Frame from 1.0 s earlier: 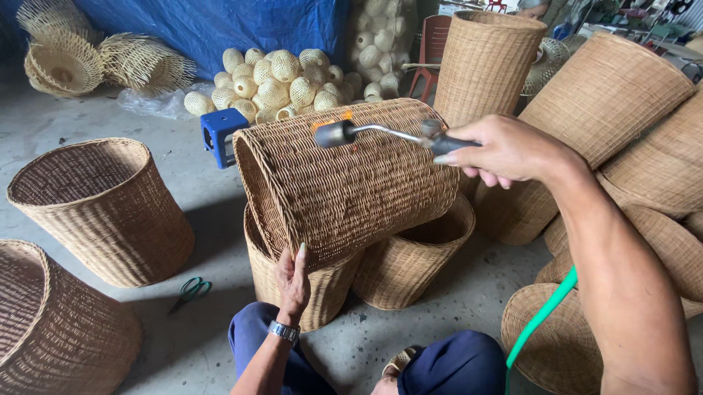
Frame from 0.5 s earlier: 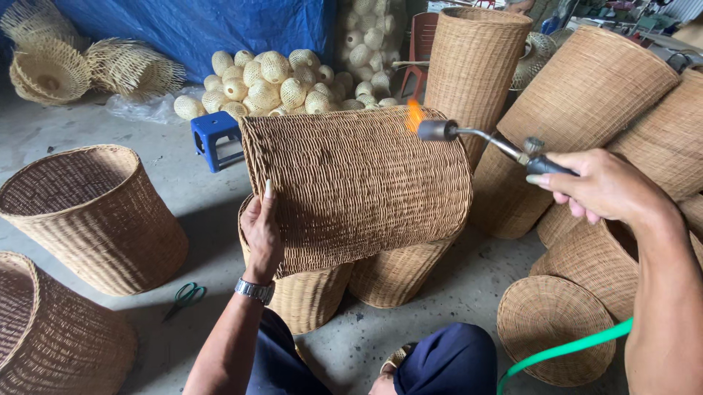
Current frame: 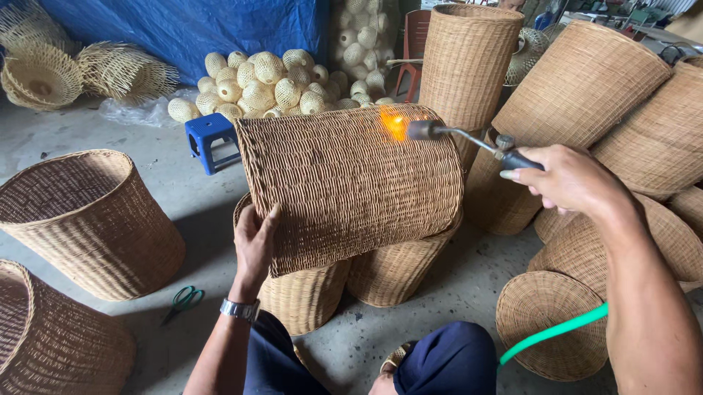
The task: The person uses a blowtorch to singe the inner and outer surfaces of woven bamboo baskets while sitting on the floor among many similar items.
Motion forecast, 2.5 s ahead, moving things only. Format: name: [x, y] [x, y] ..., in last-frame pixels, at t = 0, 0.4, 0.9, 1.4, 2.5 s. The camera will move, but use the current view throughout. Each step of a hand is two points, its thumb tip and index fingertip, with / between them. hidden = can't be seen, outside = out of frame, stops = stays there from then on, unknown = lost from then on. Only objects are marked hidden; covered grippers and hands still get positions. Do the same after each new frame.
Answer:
blowtorch with green hose: [485, 146] [456, 142] [396, 150] [360, 167] [448, 151]
left hand: [273, 210]/[275, 210] [277, 220]/[280, 221] [280, 227]/[283, 231] [283, 232]/[288, 229] [280, 225]/[284, 223]
right hand: [505, 177]/[502, 166] [475, 174]/[479, 163] [424, 179]/[424, 171] [398, 190]/[402, 183] [475, 185]/[476, 181]

